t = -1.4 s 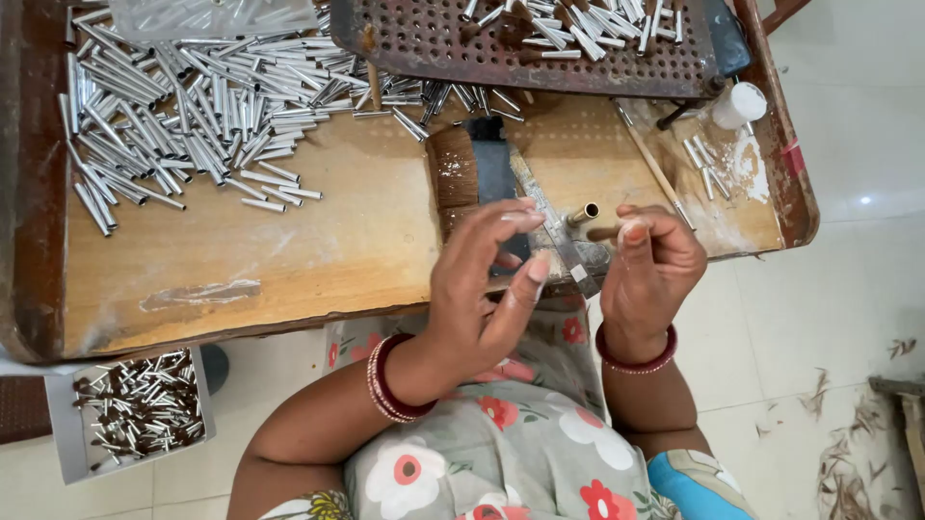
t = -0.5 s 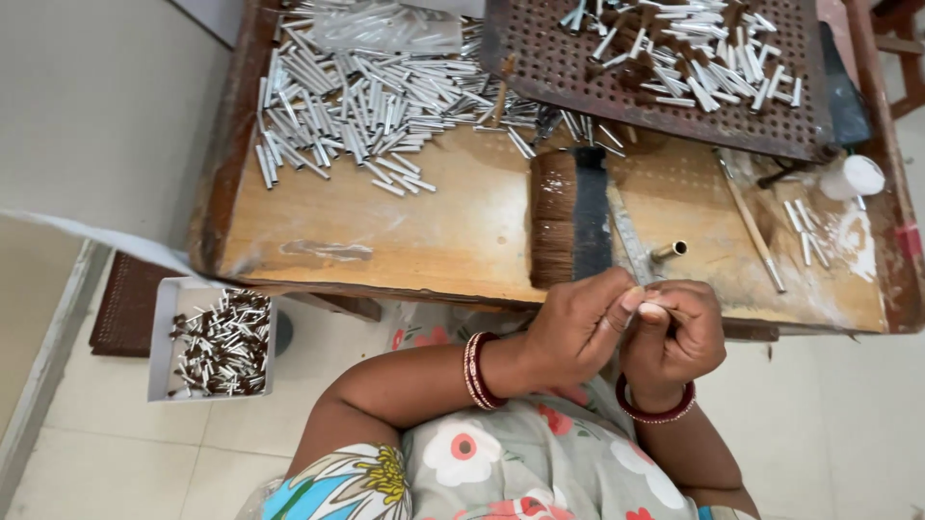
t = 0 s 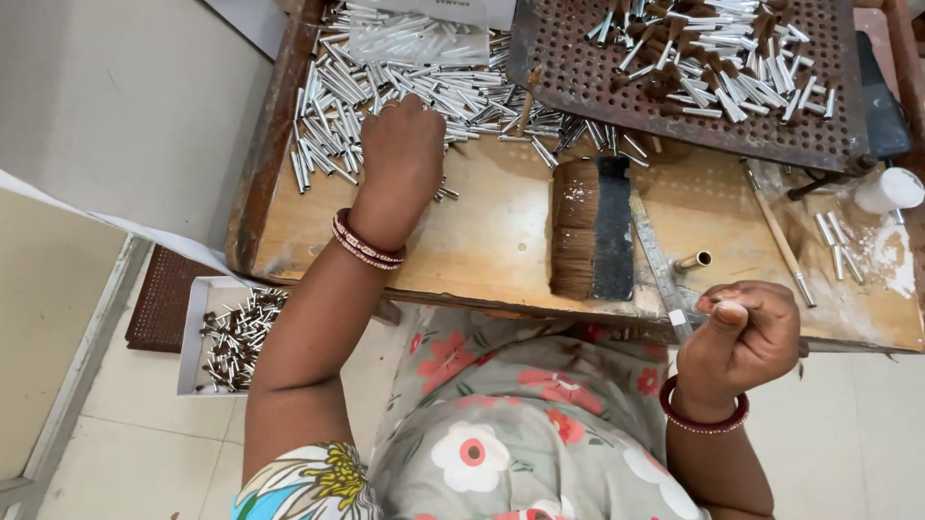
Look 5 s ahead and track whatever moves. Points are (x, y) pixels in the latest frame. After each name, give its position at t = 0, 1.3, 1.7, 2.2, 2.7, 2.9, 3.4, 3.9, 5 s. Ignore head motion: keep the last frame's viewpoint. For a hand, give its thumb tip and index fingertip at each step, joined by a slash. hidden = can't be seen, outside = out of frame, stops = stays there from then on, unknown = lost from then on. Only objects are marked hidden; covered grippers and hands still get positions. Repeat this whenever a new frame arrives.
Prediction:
thin wooden rod with metal tip: (778, 233) (778, 233) (778, 233) (778, 233) (778, 233) (779, 231) (660, 305) (748, 254) (799, 234)
small tuft of brown bristles: (717, 300) (672, 318) (682, 320) (680, 323) (641, 297) (634, 290) (616, 274) (599, 257) hidden
silver metal ferrule: hidden (654, 312) (649, 312) (658, 318) (618, 283) (592, 261) (587, 243) (612, 267) (649, 333)
left hand: (422, 146)/(429, 143) (624, 312)/(645, 295) (633, 313)/(646, 298) (639, 322)/(653, 305) (623, 295)/(622, 285) (601, 271)/(596, 266) (587, 251)/(591, 241) (620, 278)/(618, 273) (638, 317)/(643, 320)
right hand: (728, 310)/(731, 301) (664, 325)/(676, 314) (676, 364)/(714, 285) (681, 396)/(716, 300) (698, 268)/(713, 254) (784, 242)/(795, 239) (676, 319)/(693, 318) (746, 276)/(763, 267) (653, 347)/(665, 336)

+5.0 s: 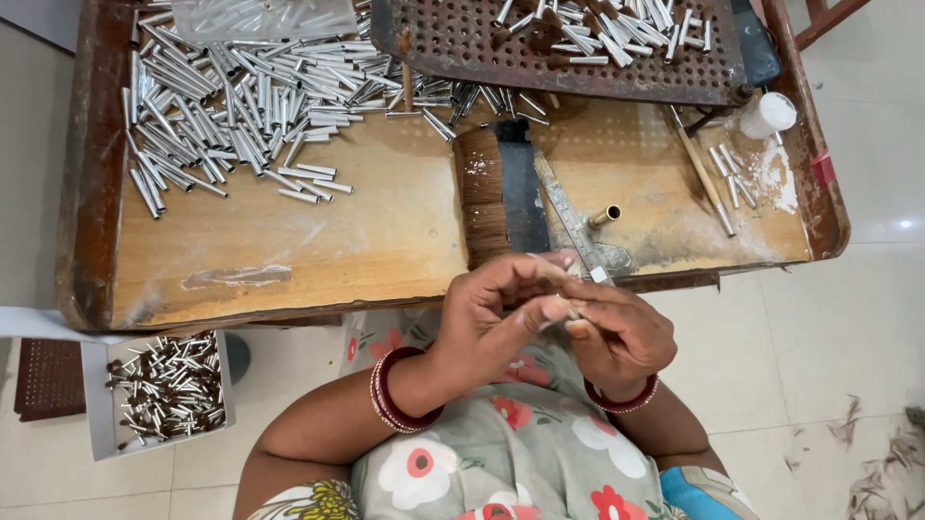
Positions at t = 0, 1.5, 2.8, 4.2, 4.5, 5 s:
silver metal ferrule: (565, 308) (594, 316) hidden hidden hidden hidden
small tuft of brown bristles: hidden hidden (495, 276) (566, 285) (624, 217) (617, 215)
left hand: (549, 296)/(557, 296) (588, 319)/(585, 319) (438, 262)/(404, 215) (553, 286)/(545, 293) (600, 238)/(596, 168) (584, 236)/(619, 163)
right hand: (571, 320)/(582, 304) (585, 341)/(608, 344) (498, 275)/(498, 263) (578, 289)/(581, 281) (644, 206)/(639, 204) (620, 215)/(619, 209)

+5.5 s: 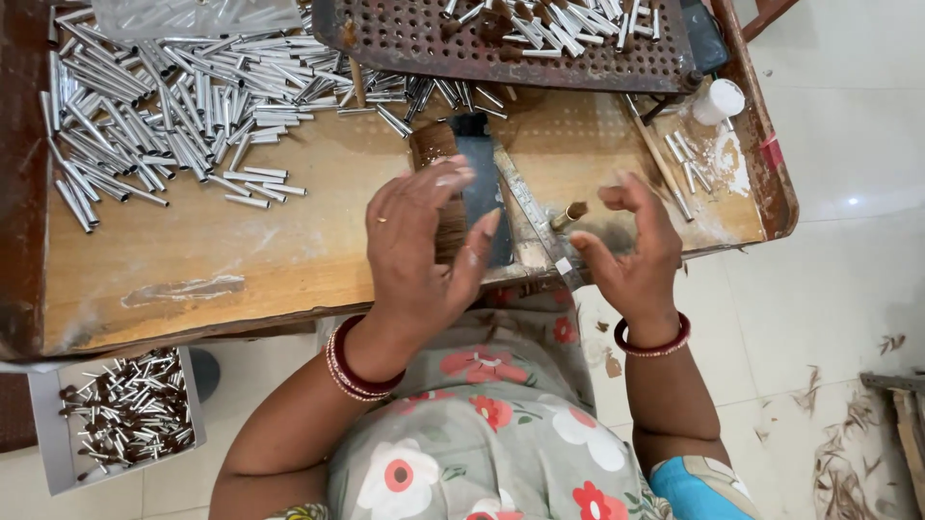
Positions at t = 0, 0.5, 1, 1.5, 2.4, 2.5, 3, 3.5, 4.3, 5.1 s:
small tuft of brown bristles: (577, 209) (580, 219) (582, 211) (576, 208) (561, 284) (558, 288) (593, 258) (566, 268) (547, 292) (542, 296)
silver metal ferrule: hidden hidden hidden hidden hidden hidden hidden (430, 222) (522, 292) (522, 296)
left hand: (489, 219)/(467, 175) (419, 226)/(402, 221) (417, 227)/(405, 223) (417, 228)/(404, 226) (540, 278)/(536, 285) (535, 279)/(531, 289) (231, 155)/(232, 145) (415, 232)/(415, 216) (495, 297)/(508, 277) (511, 302)/(511, 286)
right hand: (572, 230)/(621, 175) (555, 229)/(572, 210) (553, 224)/(574, 217) (573, 201)/(581, 197) (545, 301)/(554, 267) (539, 291)/(555, 274) (604, 266)/(607, 251) (561, 269)/(561, 254) (537, 293)/(546, 281) (539, 367)/(550, 263)

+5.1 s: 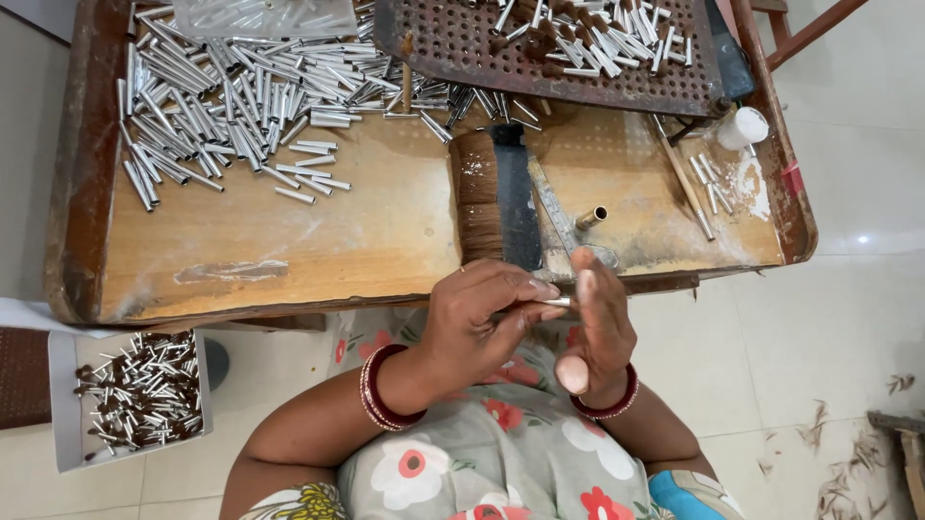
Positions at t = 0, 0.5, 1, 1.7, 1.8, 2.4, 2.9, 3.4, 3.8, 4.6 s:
thin wooden rod with metal tip: (682, 175) (682, 175) (662, 189) (555, 275) (603, 238) (658, 183) stops
small tuft of brown bristles: (575, 303) (546, 290) (511, 267) (463, 235) (465, 240) (497, 272) (525, 299) (534, 284) (557, 298) (594, 313)
silver metal ferrule: (555, 302) (527, 283) (466, 236) (479, 242) (480, 247) (549, 308) (543, 319) (542, 301) (566, 313) (602, 323)
left hand: (543, 307)/(546, 292) (533, 295)/(531, 280) (474, 251)/(472, 240) (487, 253)/(487, 250) (493, 257)/(486, 253) (526, 299)/(530, 290) (518, 285)/(519, 297) (548, 314)/(539, 313) (561, 327)/(556, 321) (551, 361)/(538, 343)
right hand: (570, 372)/(585, 272) (549, 305)/(554, 288) (665, 194)/(673, 196) (578, 283)/(587, 274) (617, 248)/(627, 241) (553, 323)/(560, 300) (545, 330)/(562, 318) (545, 319)/(558, 307) (561, 353)/(578, 335) (609, 326)/(605, 317)

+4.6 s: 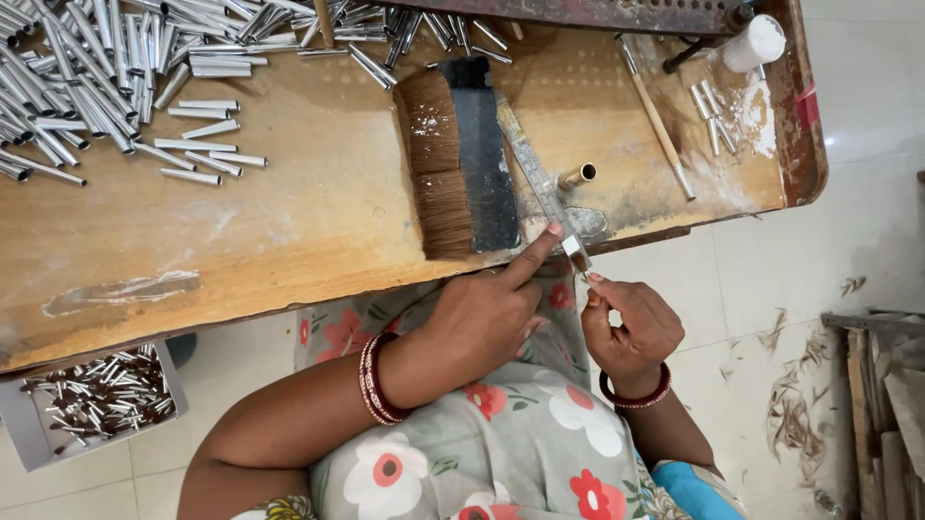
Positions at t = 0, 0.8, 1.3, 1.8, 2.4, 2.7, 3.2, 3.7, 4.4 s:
small tuft of brown bristles: hidden hidden (464, 256) (455, 233) (499, 262) (545, 282) (611, 172) (608, 176) (605, 182)
left hand: (536, 328)/(521, 309) (452, 253)/(428, 161) (360, 247)/(303, 190) (447, 251)/(440, 231) (481, 270)/(465, 262) (527, 285)/(526, 280) (590, 182)/(627, 87) (571, 195)/(620, 91) (401, 173)/(396, 169)
right hand: (600, 288)/(596, 279) (525, 220)/(527, 194) (473, 262)/(475, 250) (464, 231)/(472, 226) (525, 268)/(538, 249) (530, 295)/(541, 256) (629, 160)/(624, 158) (605, 180)/(604, 172) (589, 194)/(625, 148)

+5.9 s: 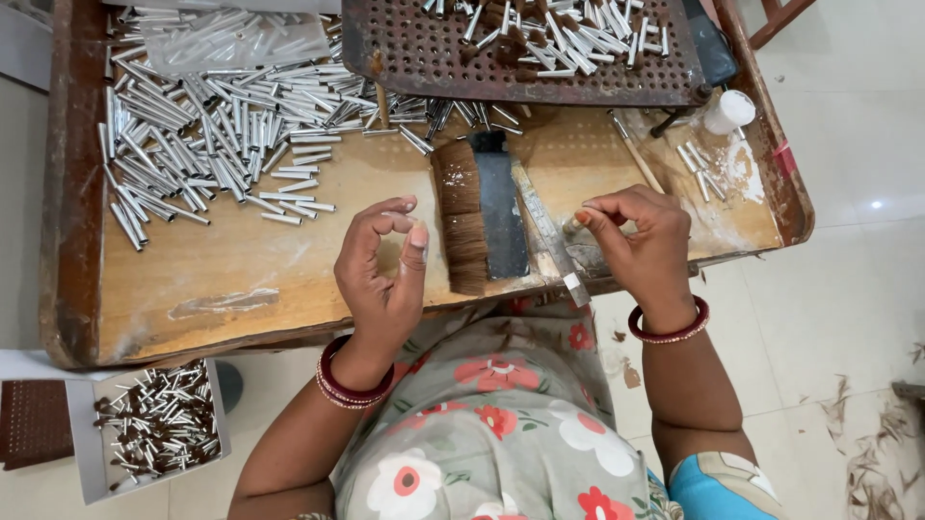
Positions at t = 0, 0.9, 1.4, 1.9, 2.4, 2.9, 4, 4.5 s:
small tuft of brown bristles: (582, 218) (583, 274) (591, 284) (609, 246) (610, 262) (578, 288) (555, 297) hidden
silver metal ferrule: hidden hidden hidden hidden hidden (549, 291) (526, 298) (528, 298)
left hand: (420, 228)/(411, 228) (557, 272)/(555, 281) (523, 271)/(516, 257) (278, 151)/(286, 153) (309, 154)/(310, 137) (522, 296)/(537, 280) (522, 304)/(522, 288) (528, 306)/(528, 297)
right hand: (580, 213)/(591, 205) (601, 289)/(598, 259) (577, 280)/(585, 273) (601, 247)/(605, 241) (597, 259)/(604, 255) (591, 289)/(576, 282) (562, 316)/(575, 269) (561, 317)/(558, 286)

